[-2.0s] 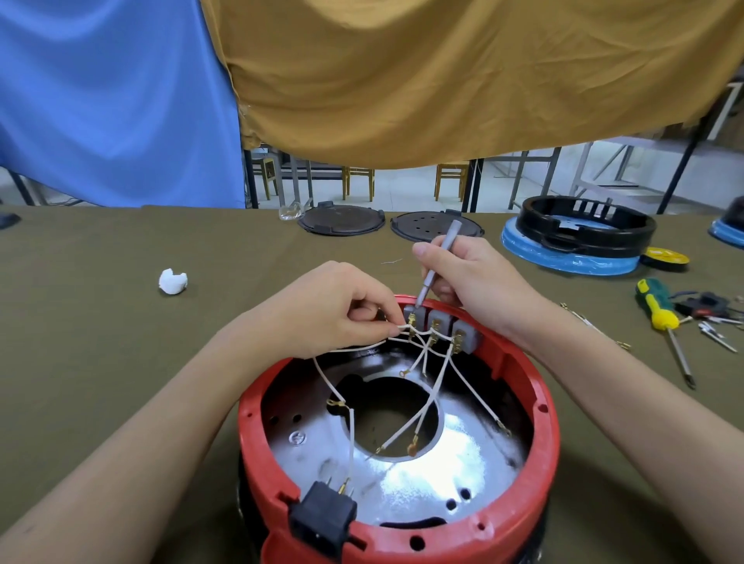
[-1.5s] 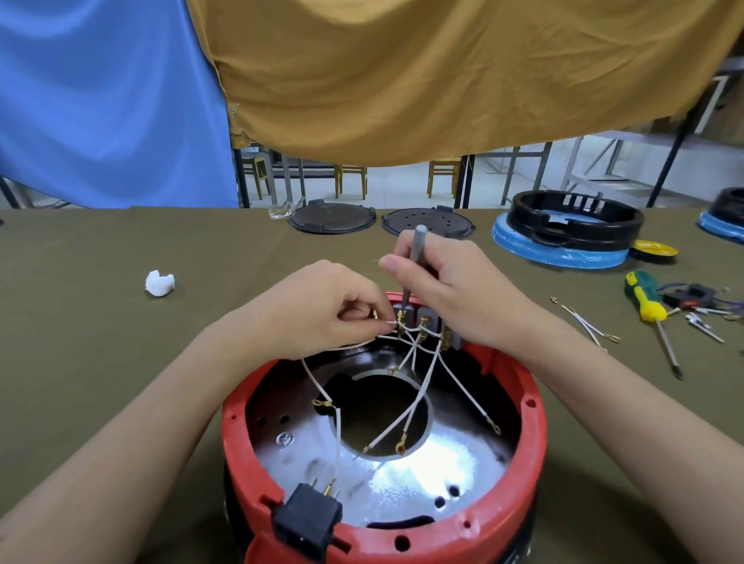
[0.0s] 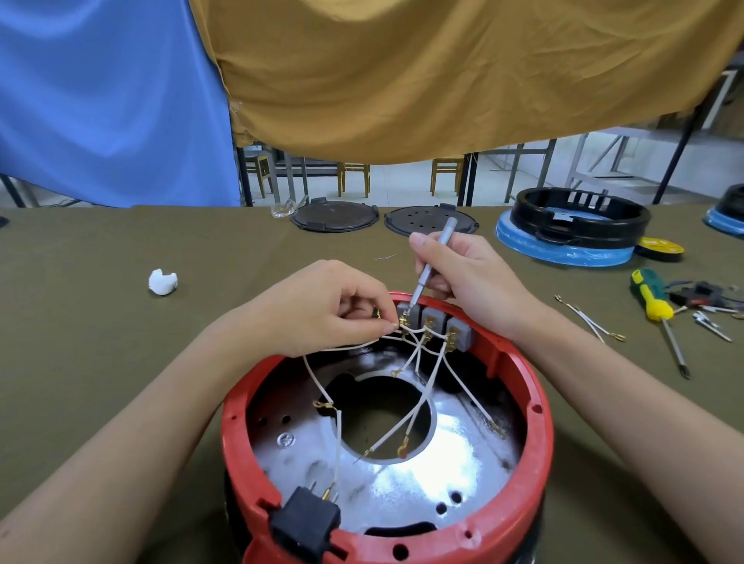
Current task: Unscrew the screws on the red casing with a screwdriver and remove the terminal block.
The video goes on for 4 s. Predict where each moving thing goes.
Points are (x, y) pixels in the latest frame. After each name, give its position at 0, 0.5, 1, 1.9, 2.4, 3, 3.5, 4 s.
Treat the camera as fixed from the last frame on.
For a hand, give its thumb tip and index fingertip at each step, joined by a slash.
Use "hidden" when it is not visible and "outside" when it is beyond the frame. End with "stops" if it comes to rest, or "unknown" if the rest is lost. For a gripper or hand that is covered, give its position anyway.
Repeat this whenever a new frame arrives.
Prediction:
red round casing: (387, 434) (386, 432) (351, 435) (324, 430) stops
small gray screwdriver: (432, 263) (446, 270) (410, 274) (349, 275) (340, 275) (357, 268) (356, 267) (321, 261)
white wire with brass terminals: (444, 344) (443, 341) (395, 339) (351, 338) (348, 338) (356, 335) (353, 337) (307, 329)
left hand: (392, 324)/(391, 331) (388, 326)/(403, 306) (365, 340)/(372, 328) (324, 334)/(331, 331) (319, 333)/(328, 330) (326, 333)/(335, 331) (325, 334)/(332, 335) (279, 326)/(285, 326)
right hand: (412, 235)/(420, 275) (427, 239)/(431, 282) (391, 257)/(394, 284) (323, 261)/(340, 286) (316, 260)/(336, 288) (332, 253)/(350, 279) (332, 250)/(348, 278) (296, 244)/(311, 272)

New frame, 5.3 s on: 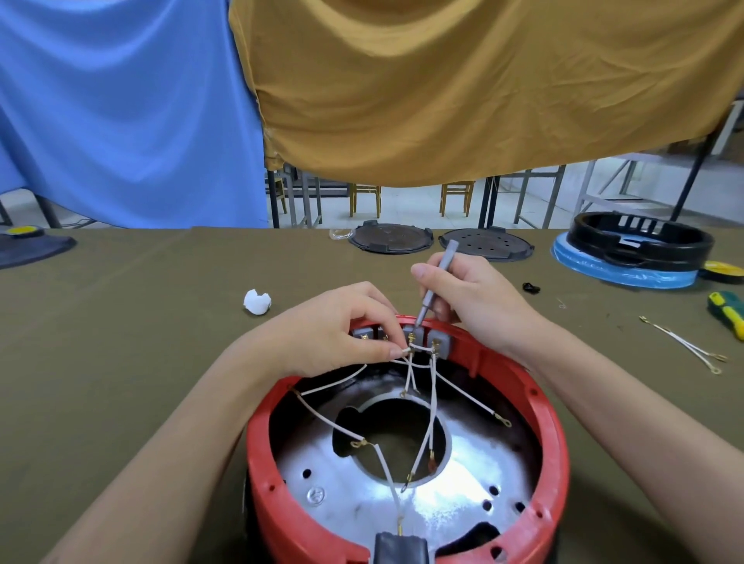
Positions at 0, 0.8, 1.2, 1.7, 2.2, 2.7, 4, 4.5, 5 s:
red round casing: (407, 449) (407, 449) (407, 449) (407, 449) (407, 449) (407, 449) (381, 454) (378, 456) (382, 461)
white wire with brass terminals: (432, 355) (435, 357) (436, 358) (436, 358) (437, 360) (437, 362) (409, 355) stops
left hand: (407, 354)/(411, 352) (409, 357)/(416, 353) (409, 360)/(414, 358) (407, 358)/(413, 356) (406, 360)/(413, 360) (408, 360)/(417, 357) (380, 358)/(385, 353) (400, 360)/(402, 355) (400, 358)/(403, 359)
right hand: (413, 265)/(426, 297) (401, 276)/(421, 304) (417, 268)/(428, 300) (416, 266)/(431, 300) (414, 265)/(427, 303) (409, 267)/(422, 300) (421, 264)/(418, 294) (408, 280)/(422, 307) (405, 264)/(414, 296)

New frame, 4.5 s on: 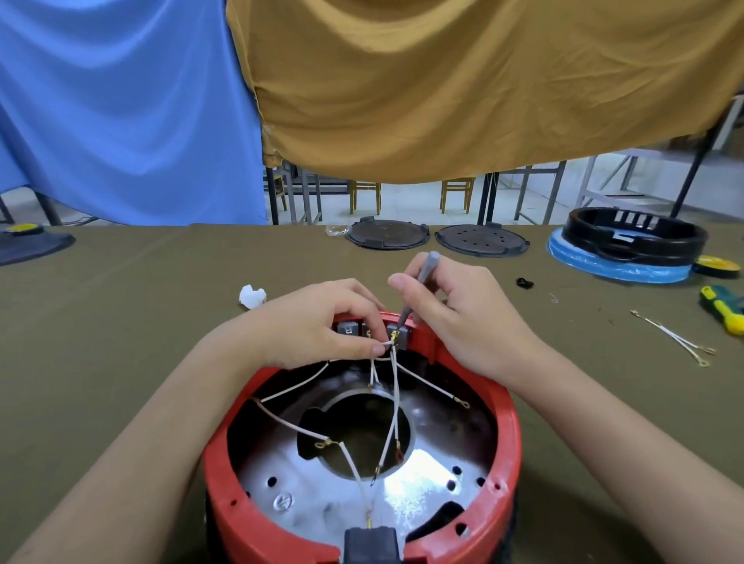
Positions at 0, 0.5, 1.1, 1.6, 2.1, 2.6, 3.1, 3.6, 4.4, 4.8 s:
small gray screwdriver: (416, 291) (414, 280) (397, 294) (413, 281) (409, 285) (392, 301) (415, 282) (401, 293) (419, 285) (413, 292)
right hand: (395, 274)/(409, 301) (394, 259)/(403, 290) (371, 298)/(394, 316) (390, 262)/(403, 294) (384, 274)/(400, 301) (364, 300)/(388, 319) (395, 261)/(403, 295) (371, 298)/(393, 320) (399, 263)/(405, 301) (383, 295)/(399, 319)

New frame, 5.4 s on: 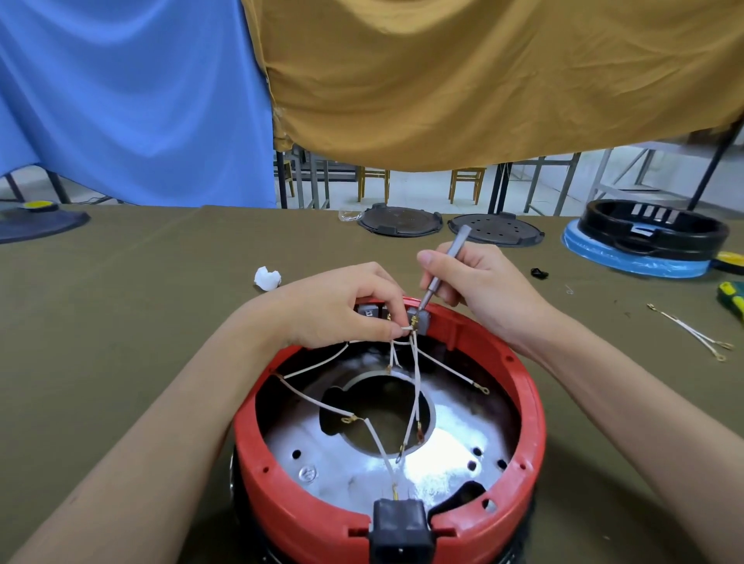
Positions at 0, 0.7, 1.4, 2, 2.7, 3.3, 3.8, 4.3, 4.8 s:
red round casing: (389, 428) (389, 428) (389, 428) (389, 428) (389, 428) (389, 428) (388, 430) (403, 434) (400, 423)
small gray screwdriver: (443, 267) (443, 289) (450, 270) (438, 281) (445, 273) (448, 270) (439, 275) (438, 269) (430, 264)
white wire with brass terminals: (415, 336) (415, 336) (414, 335) (414, 336) (414, 336) (414, 338) (449, 352) stops
left hand: (408, 334)/(412, 335) (408, 332)/(411, 331) (407, 334)/(411, 336) (408, 335)/(410, 338) (407, 336)/(409, 337) (404, 343)/(408, 313) (338, 344)/(360, 303) (367, 330)/(375, 295) (382, 326)/(379, 308)
right hand: (419, 252)/(424, 288) (410, 298)/(421, 313) (416, 274)/(424, 297) (413, 271)/(420, 299) (412, 267)/(418, 297) (421, 258)/(425, 292) (413, 275)/(406, 295) (412, 266)/(414, 281) (403, 258)/(414, 284)

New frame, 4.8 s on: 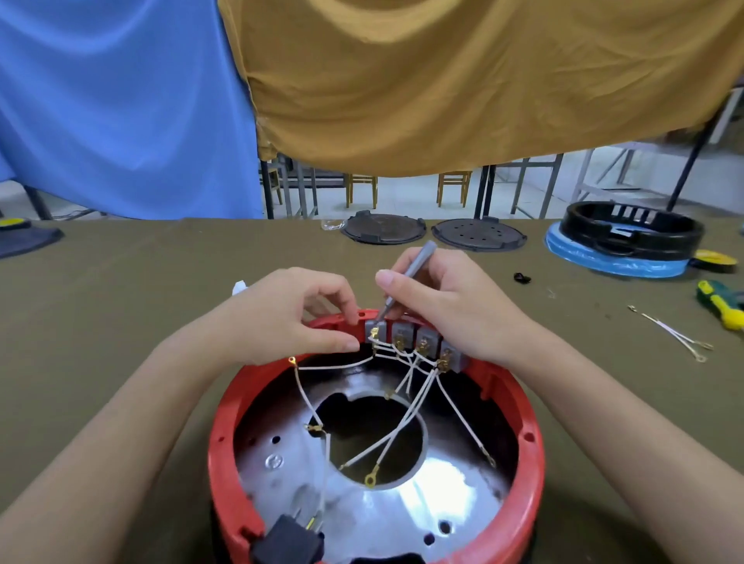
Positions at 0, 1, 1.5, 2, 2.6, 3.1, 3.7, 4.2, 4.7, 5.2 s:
red round casing: (377, 448) (373, 452) (373, 452) (373, 452) (373, 452) (341, 457) (318, 452) stops
small gray screwdriver: (406, 280) (409, 284) (406, 289) (409, 288) (412, 287) (433, 292) (430, 295) (431, 300) (429, 308) (430, 301)
white wire with brass terminals: (432, 370) (431, 379) (434, 375) (434, 376) (435, 374) (434, 408) (402, 424) stops
left hand: (359, 345)/(356, 326) (378, 355)/(393, 352) (370, 343)/(359, 339) (375, 351)/(389, 350) (374, 348)/(361, 330) (336, 336)/(354, 329) (387, 350)/(389, 368) (394, 360)/(391, 372) stops
right hand: (378, 275)/(391, 301) (385, 279)/(395, 300) (383, 280)/(392, 304) (379, 283)/(393, 315) (388, 275)/(395, 301) (406, 274)/(418, 309) (403, 281)/(427, 315) (404, 282)/(419, 314) (408, 288)/(420, 322) (405, 281)/(412, 316)

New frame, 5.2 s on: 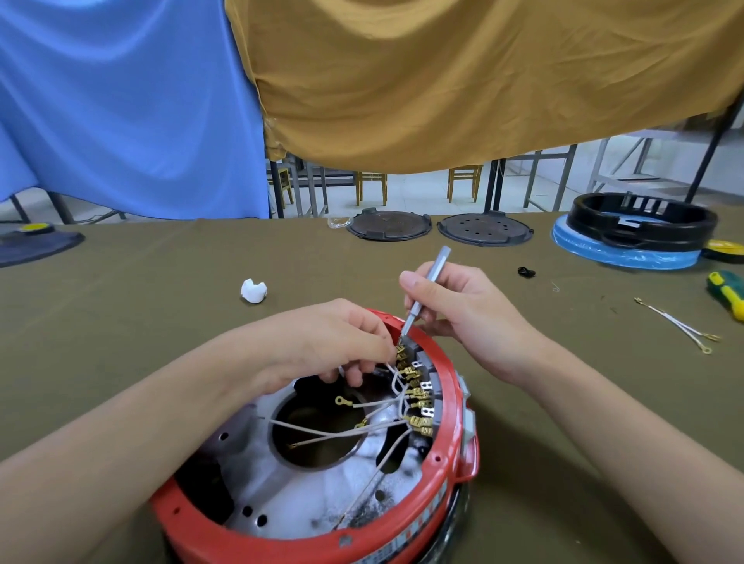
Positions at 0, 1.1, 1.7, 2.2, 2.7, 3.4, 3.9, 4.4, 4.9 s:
red round casing: (314, 437) (314, 437) (314, 431) (355, 409) (351, 413) (354, 413) (338, 435) stops
small gray screwdriver: (424, 292) (431, 257) (484, 262) (503, 284) (518, 289) (428, 269) (393, 284) (394, 284) (400, 298)
white wire with brass terminals: (402, 415) (377, 273) (438, 261) (473, 303) (498, 307) hidden hidden hidden hidden
left hand: (393, 353)/(391, 361) (339, 257)/(341, 261) (328, 328)/(339, 306) (317, 315)/(294, 329) (303, 328)/(340, 302) (297, 333)/(340, 299) (331, 317)/(333, 308) (359, 350)/(351, 342) (364, 361)/(383, 349)
right hand: (400, 273)/(407, 307) (390, 276)/(402, 266) (443, 266)/(454, 255) (477, 301)/(486, 291) (503, 300)/(511, 291) (410, 260)/(396, 278) (367, 268)/(385, 295) (356, 296)/(380, 310) (364, 302)/(382, 322)

